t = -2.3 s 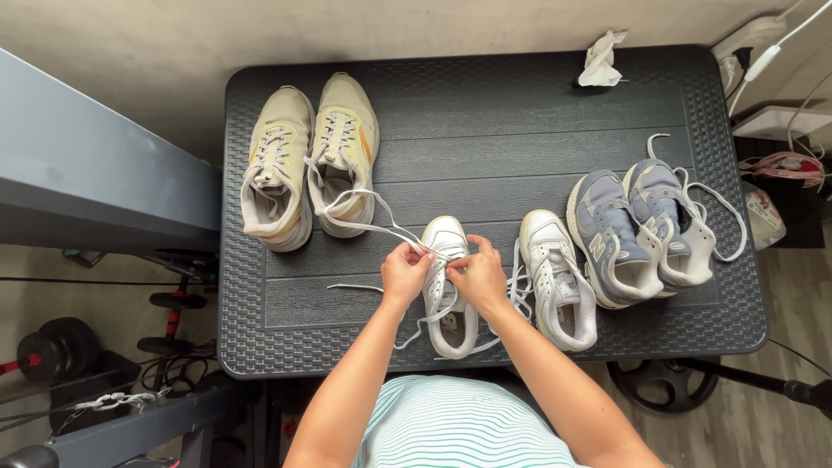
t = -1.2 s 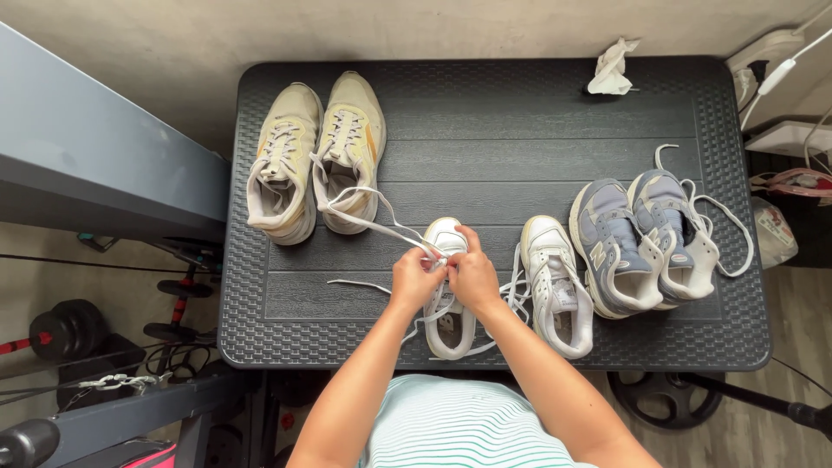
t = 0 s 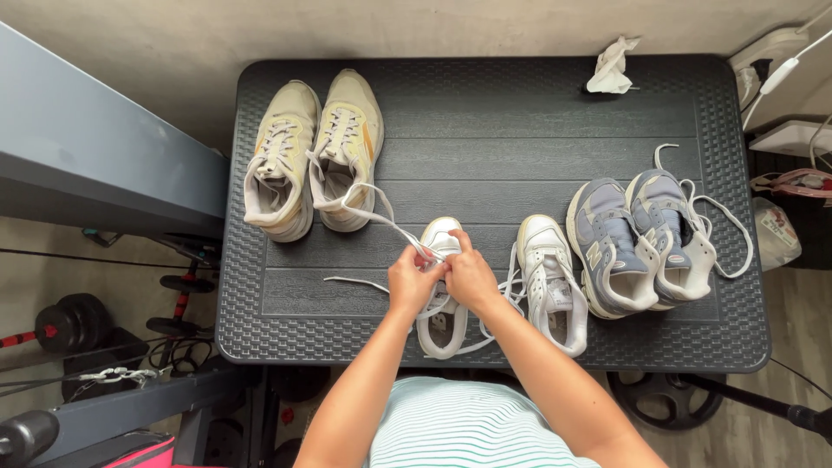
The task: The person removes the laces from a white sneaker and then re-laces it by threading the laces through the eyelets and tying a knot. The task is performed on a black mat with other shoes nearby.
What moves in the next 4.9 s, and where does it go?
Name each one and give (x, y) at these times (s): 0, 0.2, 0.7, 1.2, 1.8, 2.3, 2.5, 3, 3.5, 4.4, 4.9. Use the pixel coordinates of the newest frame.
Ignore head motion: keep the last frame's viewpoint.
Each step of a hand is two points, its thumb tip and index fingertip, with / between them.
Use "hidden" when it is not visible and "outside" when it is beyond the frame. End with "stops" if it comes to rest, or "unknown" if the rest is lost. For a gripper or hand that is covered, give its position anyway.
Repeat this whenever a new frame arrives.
white shoelace: (404, 235) (414, 240) (450, 269) (469, 267) (434, 258) (415, 259) (420, 265) (448, 266) (464, 276) (471, 279) (449, 270)
left hand: (444, 266)/(427, 258) (439, 267)/(428, 254) (435, 263)/(421, 260) (371, 238)/(373, 241) (404, 250)/(393, 259) (367, 262)/(363, 262) (364, 267)/(370, 273) (440, 280)/(415, 254) (435, 283)/(412, 274) (428, 291)/(420, 291) (436, 269)/(428, 255)
right hand: (446, 270)/(446, 269) (448, 274)/(457, 275) (500, 286)/(506, 292) (570, 304)/(577, 308) (477, 273)/(478, 264) (460, 267)/(463, 263) (462, 266)/(465, 263) (471, 272)/(468, 272) (520, 296)/(511, 298) (568, 255)/(569, 260) (466, 281)/(466, 275)

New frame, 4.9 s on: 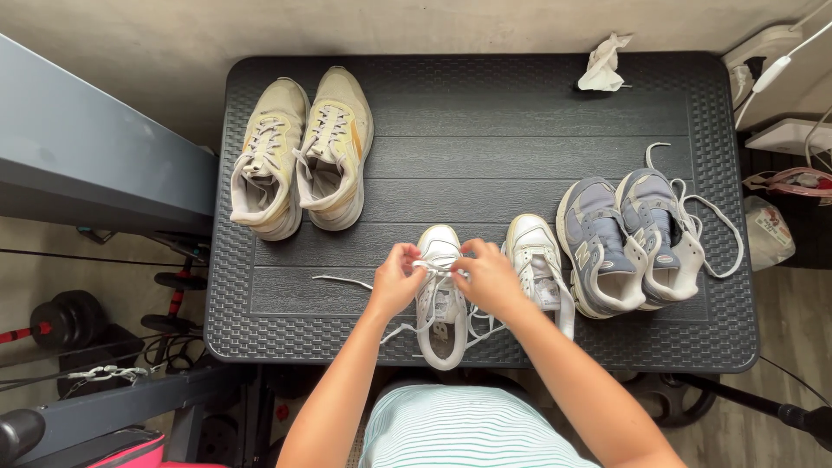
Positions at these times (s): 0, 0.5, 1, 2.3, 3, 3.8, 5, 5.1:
white shoelace: (438, 268) (436, 267) (436, 265) (444, 269) (451, 277) (452, 280) (436, 278) (433, 277)
left hand: (425, 267)/(418, 252) (419, 270)/(422, 250) (427, 271)/(423, 245) (440, 288)/(427, 257) (439, 289)/(429, 268) (429, 284)/(428, 264) (422, 297)/(416, 285) (426, 302)/(423, 290)
right hand: (455, 279)/(456, 273) (443, 276)/(446, 271) (436, 279)/(437, 270) (457, 278)/(465, 281) (480, 294)/(494, 293) (501, 291)/(511, 288) (443, 292)/(447, 275) (441, 290)/(448, 281)

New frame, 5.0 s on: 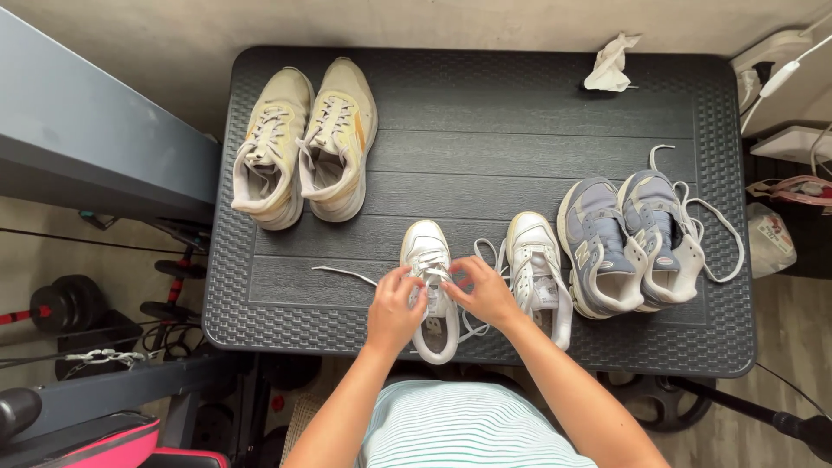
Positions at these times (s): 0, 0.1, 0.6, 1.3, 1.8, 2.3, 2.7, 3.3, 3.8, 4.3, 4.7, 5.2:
white sneaker: (432, 291) (431, 292) (433, 294) (460, 311) (460, 311) (460, 311) (460, 311) (460, 311) (462, 291) (462, 286) stops
white shoelace: (438, 273) (436, 272) (443, 272) (470, 274) (480, 275) (461, 300) (469, 310) (476, 287) (470, 276) (475, 270) (474, 269) (486, 269)
left hand: (423, 291)/(418, 279) (427, 296)/(425, 284) (435, 299)/(433, 283) (525, 293)/(515, 275) (463, 343)/(465, 334) (356, 357)/(361, 341) (376, 329)/(385, 312) (489, 332)/(490, 321) (453, 302)/(455, 292) (459, 289)/(462, 283) (460, 285)/(467, 275) (456, 282)/(461, 279)
right hand: (445, 287)/(449, 271) (443, 285)/(450, 276) (460, 272)/(472, 285) (506, 273)/(499, 277) (527, 233)/(517, 238) (545, 249)/(549, 260) (551, 295)/(555, 304) (496, 323)/(480, 307) (485, 302)/(484, 304) (476, 280)/(480, 277) (471, 280)/(475, 274) (459, 310)/(475, 299)

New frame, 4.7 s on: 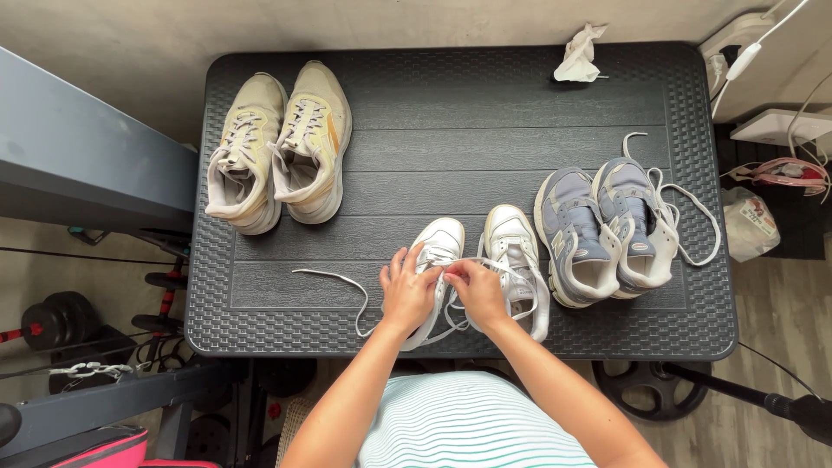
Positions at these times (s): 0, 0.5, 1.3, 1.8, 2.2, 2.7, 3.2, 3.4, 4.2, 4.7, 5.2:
white sneaker: (434, 281) (435, 281) (417, 287) (412, 286) (415, 288) (415, 287) (413, 289) (410, 288) (404, 295) (406, 295) (408, 289)
white shoelace: (449, 265) (460, 265) (414, 267) (397, 284) (429, 268) (429, 266) (426, 265) (425, 264) (415, 272) (414, 279) (420, 296)
left hand: (435, 282)/(442, 272) (431, 279)/(436, 276) (333, 265)/(339, 259) (328, 291)/(324, 280) (420, 281)/(417, 272) (421, 284)/(412, 279) (409, 277)/(412, 280) (402, 279)/(413, 277) (389, 296)/(391, 301) (395, 311)/(396, 318) (408, 376)/(398, 376)
right hand: (446, 277)/(450, 270) (433, 307)/(450, 295) (439, 295)/(452, 295) (427, 301)/(447, 289) (426, 296)/(436, 270) (457, 258)/(449, 263) (453, 257)/(454, 276) (456, 251)/(460, 271) (426, 288)/(432, 275) (423, 296)/(438, 260) (426, 288)/(436, 258)

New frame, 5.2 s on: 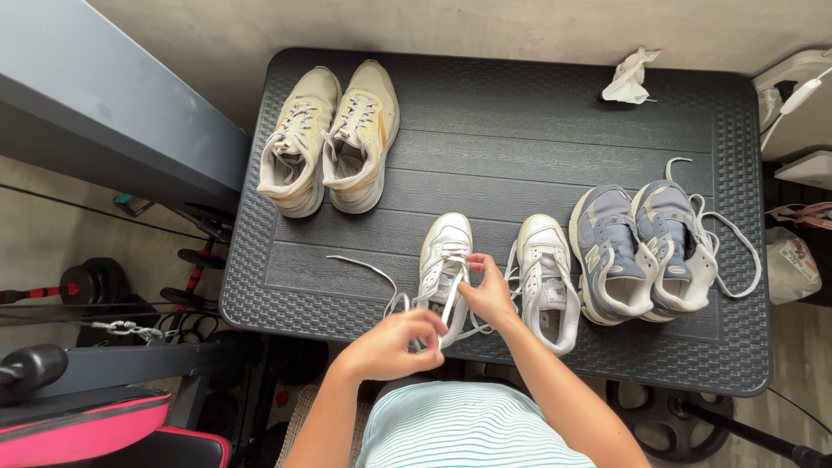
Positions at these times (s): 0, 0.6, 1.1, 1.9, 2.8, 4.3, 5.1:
white sneaker: (443, 279) (455, 276) (460, 274) (457, 277) (440, 275) (444, 266) (447, 264)
white shoelace: (454, 289) (446, 306) (452, 306) (455, 265) (354, 257) (409, 256) (409, 242)
left hand: (440, 360)/(429, 359) (452, 272)/(446, 263) (455, 277)/(447, 260) (419, 245)/(420, 245) (223, 269)/(216, 255) (420, 256)/(413, 252) (430, 245)/(425, 244)
right hand: (457, 284)/(468, 256) (462, 294)/(459, 277) (465, 294)/(464, 283) (473, 287)/(473, 279) (465, 278)/(457, 275) (446, 271)/(445, 258) (446, 267)/(445, 256)

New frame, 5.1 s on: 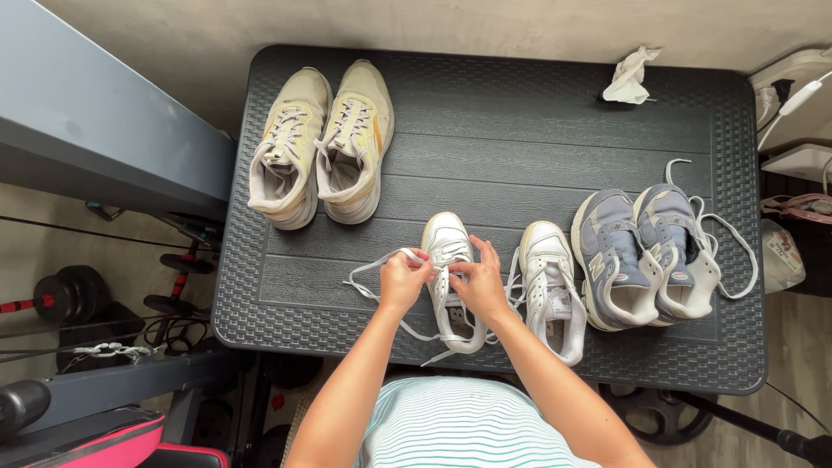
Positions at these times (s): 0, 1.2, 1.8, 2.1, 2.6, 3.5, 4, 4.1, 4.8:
white sneaker: (454, 283) (454, 284) (460, 292) (463, 295) (455, 289) (463, 295) stops
white shoelace: (411, 256) (426, 257) (444, 272) (461, 278) (511, 294) (461, 272) (461, 272) (463, 274) (478, 287)
left hand: (432, 260)/(427, 258) (441, 267)/(436, 261) (454, 289)/(436, 273) (454, 287)/(431, 269) (446, 284)/(419, 258) (445, 263)/(425, 245) (441, 258)/(440, 263) (453, 269)/(444, 261) (453, 277)/(450, 273)
right hand: (449, 281)/(448, 269) (450, 279)/(451, 275) (472, 284)/(477, 284) (502, 290)/(510, 294) (666, 349)/(671, 350) (468, 289)/(472, 286) (475, 291)/(481, 293) (476, 293)/(484, 295) (508, 293)/(517, 302)

